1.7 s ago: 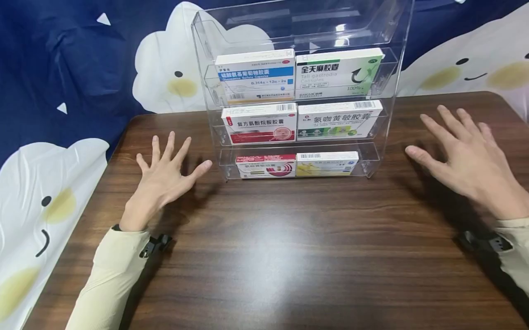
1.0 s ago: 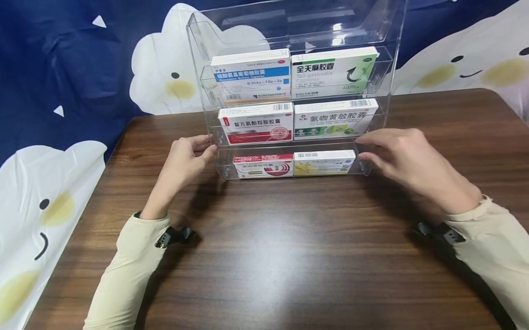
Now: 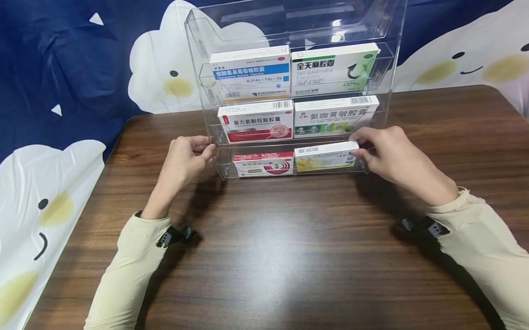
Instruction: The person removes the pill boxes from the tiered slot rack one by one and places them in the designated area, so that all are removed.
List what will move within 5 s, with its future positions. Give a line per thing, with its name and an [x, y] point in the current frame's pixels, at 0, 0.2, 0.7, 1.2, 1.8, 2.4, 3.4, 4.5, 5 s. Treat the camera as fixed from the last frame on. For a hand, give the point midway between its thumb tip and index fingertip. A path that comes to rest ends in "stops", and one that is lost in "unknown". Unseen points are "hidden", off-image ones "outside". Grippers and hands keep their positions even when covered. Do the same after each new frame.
yellow and white pill box: [326, 157] [328, 151] [335, 141] [345, 139] [340, 161] [327, 188] stops
right hand: [357, 147] [361, 143] [372, 134] [384, 132] [375, 152] [359, 176] [341, 199] [317, 163] [297, 159]

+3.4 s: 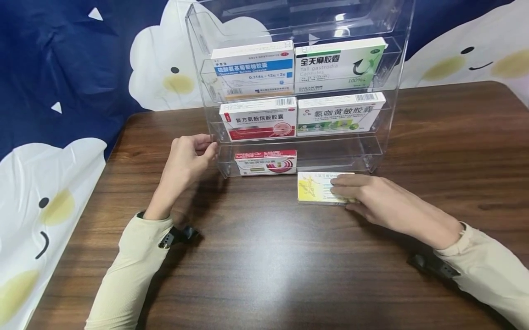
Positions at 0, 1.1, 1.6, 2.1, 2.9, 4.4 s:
white pill box with pink rings: [266, 163] [266, 163] [266, 163] [266, 163] [267, 158] [265, 178]
right hand: [345, 198] [320, 161] [300, 158] [299, 160] [302, 154] [301, 173]

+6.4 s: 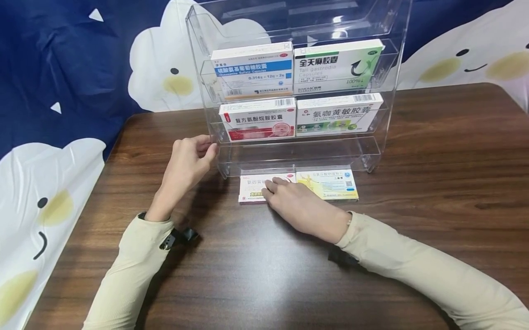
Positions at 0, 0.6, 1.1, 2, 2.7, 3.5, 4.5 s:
white pill box with green cartoon strip: [338, 115] [338, 115] [338, 115] [350, 97] [358, 104] [353, 153] [345, 197]
right hand: [280, 196] [326, 127] [370, 103] [396, 84] [411, 104] [398, 149] [387, 185]

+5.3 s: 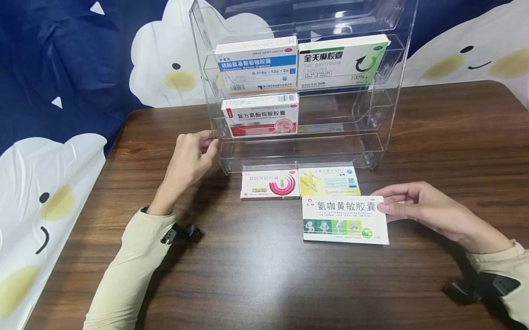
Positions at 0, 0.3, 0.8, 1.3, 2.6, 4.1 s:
right hand: [382, 204] [380, 204] [386, 191] [384, 174] [299, 114] [304, 102]

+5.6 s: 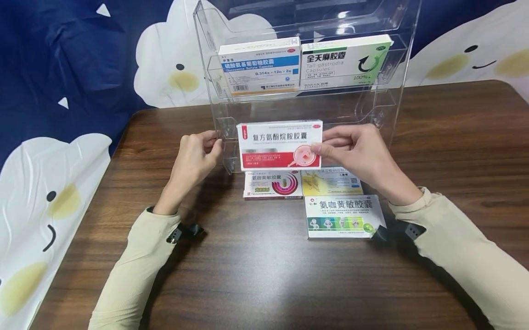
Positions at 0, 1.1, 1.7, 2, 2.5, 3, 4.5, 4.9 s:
red and white pill box: [280, 146] [270, 223] [269, 226] [270, 223] [271, 218] [271, 216] stops
right hand: [321, 145] [300, 202] [266, 238] [268, 232] [269, 224] [266, 226] [388, 48] [392, 39]

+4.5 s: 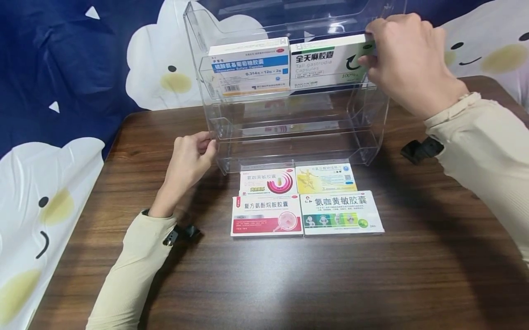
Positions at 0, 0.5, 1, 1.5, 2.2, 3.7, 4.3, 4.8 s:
green and white gastrodia capsule box: [334, 62] [333, 57] [354, 38] [357, 83] [361, 139] [357, 255] [353, 259] [352, 258]
right hand: [374, 47] [378, 39] [400, 3] unknown

